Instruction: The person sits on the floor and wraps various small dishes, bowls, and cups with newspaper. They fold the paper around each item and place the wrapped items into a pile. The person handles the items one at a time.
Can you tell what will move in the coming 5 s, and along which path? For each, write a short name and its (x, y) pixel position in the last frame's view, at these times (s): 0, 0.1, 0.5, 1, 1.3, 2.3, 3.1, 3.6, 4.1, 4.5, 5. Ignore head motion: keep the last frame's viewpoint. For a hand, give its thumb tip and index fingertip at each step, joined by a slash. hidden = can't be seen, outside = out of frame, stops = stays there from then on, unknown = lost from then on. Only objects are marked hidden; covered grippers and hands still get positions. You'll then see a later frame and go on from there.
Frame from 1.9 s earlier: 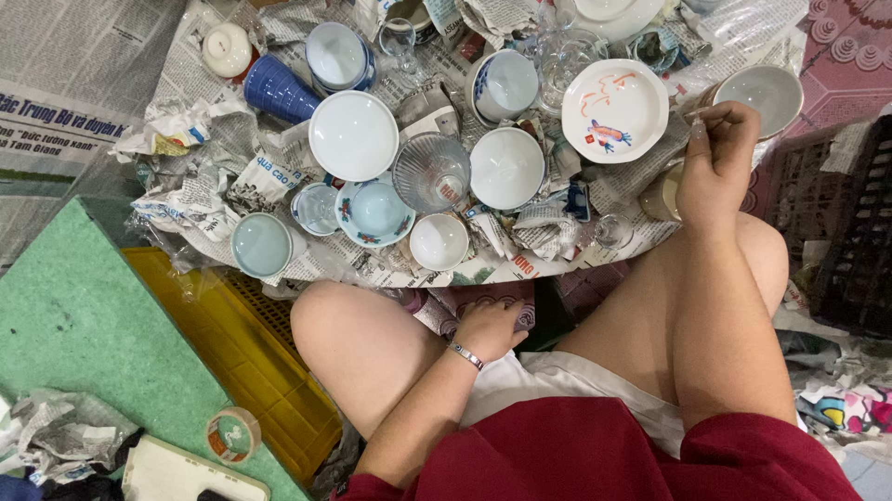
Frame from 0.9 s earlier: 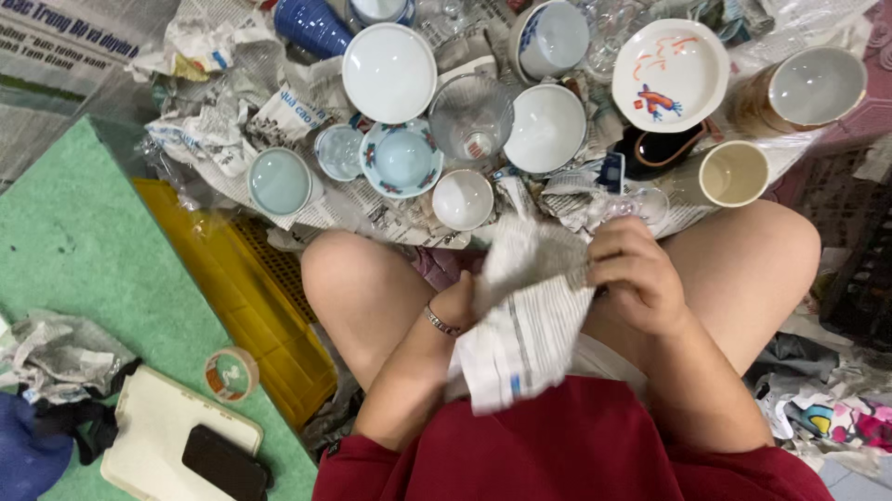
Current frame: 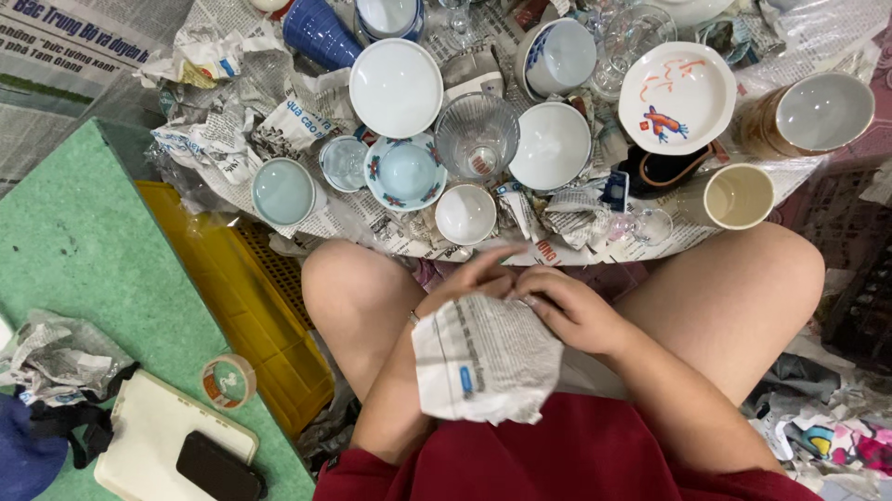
newspaper sheet with blue print: (485, 356) (479, 330) (506, 279) (534, 296) (519, 287) (504, 269) (513, 254) (523, 307) (513, 307) (512, 290) (514, 283)
left hand: (510, 294)/(526, 253) (508, 296)/(520, 250) (509, 303)/(514, 249) (496, 260)/(502, 229) (491, 273)/(488, 219) (475, 261)/(456, 213) (472, 250)/(450, 219) (518, 284)/(508, 252) (493, 258)/(488, 255) (478, 245)/(476, 242) (478, 249)/(475, 240)
right hand: (532, 304)/(517, 291) (533, 290)/(532, 264) (554, 280)/(558, 234) (557, 271)/(560, 254) (544, 260)/(544, 248) (556, 283)/(552, 239) (552, 251)/(552, 256) (529, 292)/(532, 280) (534, 282)/(545, 283) (540, 266)/(538, 252) (527, 277)/(520, 258)

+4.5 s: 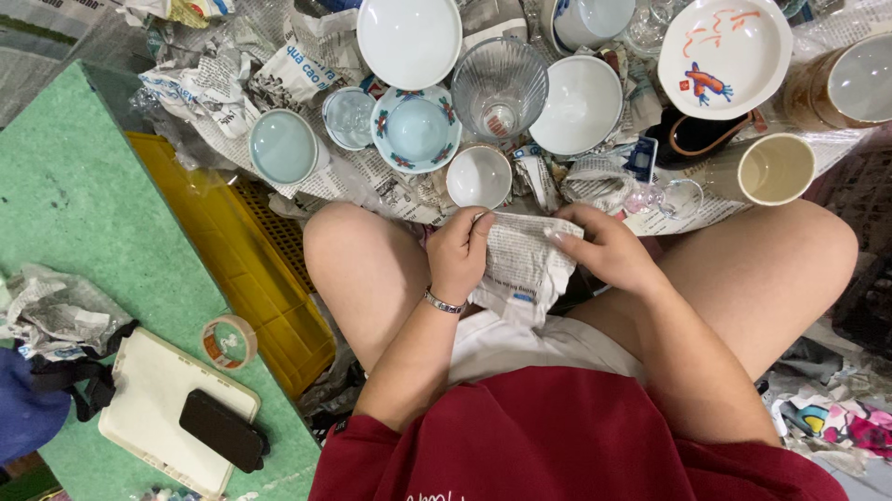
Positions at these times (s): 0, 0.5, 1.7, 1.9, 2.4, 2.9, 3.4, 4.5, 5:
newspaper sheet with blue print: (524, 264) (526, 257) (506, 248) (515, 252) (529, 247) (532, 248) (530, 248) (550, 196) (502, 167)
small orange-patterned cup with white inside: (478, 178) (478, 178) (478, 178) (478, 178) (478, 178) (478, 178) (478, 178) (468, 189) (449, 202)
left hand: (491, 215)/(488, 212) (491, 219)/(488, 210) (489, 225)/(484, 218) (504, 235)/(499, 223) (514, 243)/(507, 201) (515, 250)/(523, 236) (511, 246)/(518, 243) (458, 199)/(452, 200) (439, 213)/(449, 210)
right hand: (555, 240)/(553, 225) (539, 251)/(532, 231) (565, 274)/(535, 243) (571, 269)/(556, 218) (545, 241)/(545, 232) (565, 241)/(548, 230) (576, 236)/(549, 232) (564, 193)/(547, 172) (506, 176)/(505, 183)

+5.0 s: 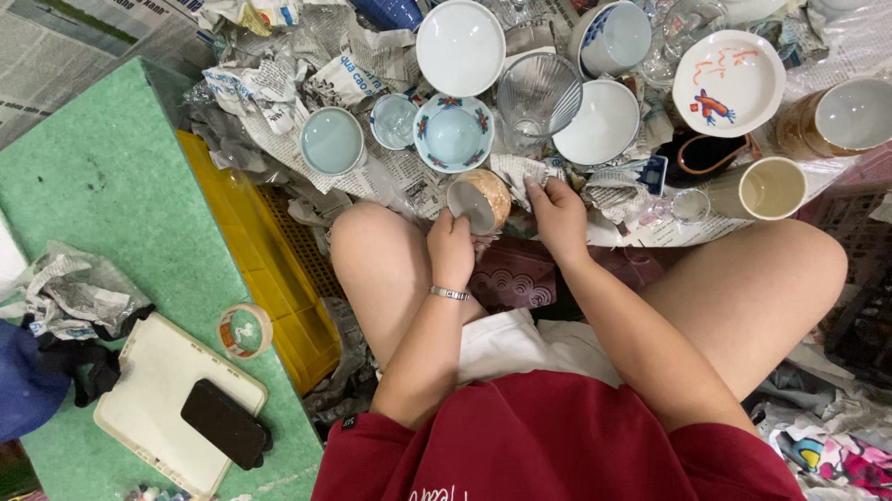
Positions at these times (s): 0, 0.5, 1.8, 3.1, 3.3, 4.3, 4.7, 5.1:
newspaper sheet with blue print: (525, 177) (549, 177) hidden hidden hidden hidden hidden hidden
small orange-patterned cup with white inside: (478, 202) (501, 196) (511, 188) stops
left hand: (464, 215)/(473, 214) (479, 203)/(479, 203) (496, 207)/(476, 207) (559, 284)/(543, 275) (559, 288)/(548, 275) (556, 295)/(543, 277) (557, 293)/(548, 272) (552, 292)/(543, 265)
right hand: (529, 185)/(527, 192) (525, 192)/(527, 178) (517, 230)/(520, 189) (635, 300)/(643, 272) (625, 308)/(632, 278) (643, 264)/(657, 228) (717, 159)/(752, 115) (821, 213)/(879, 185)

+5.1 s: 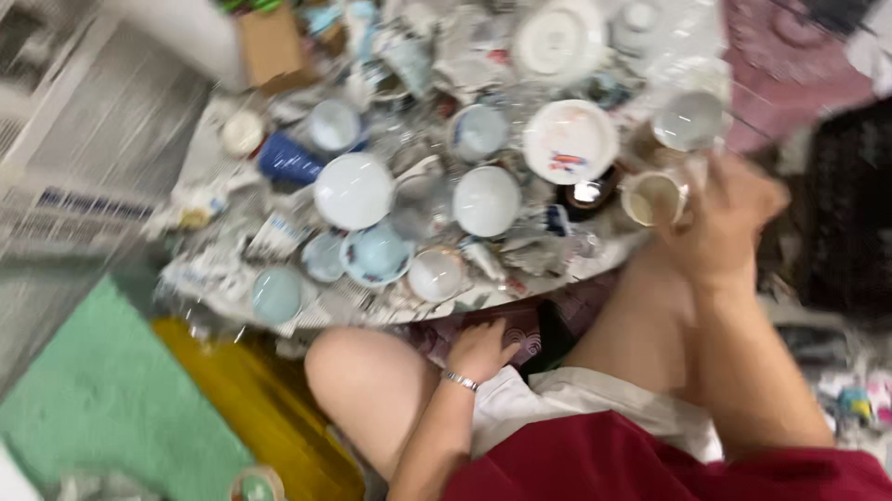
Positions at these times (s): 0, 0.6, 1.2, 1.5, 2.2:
black plastic crate: (843, 216) outside outside outside outside
left hand: (517, 346)/(502, 324) (509, 352)/(499, 320) (500, 345)/(489, 315) (495, 345)/(485, 316) (560, 356)/(572, 332)
right hand: (669, 205)/(688, 173) outside (780, 370)/(816, 389) (785, 349)/(807, 343) outside

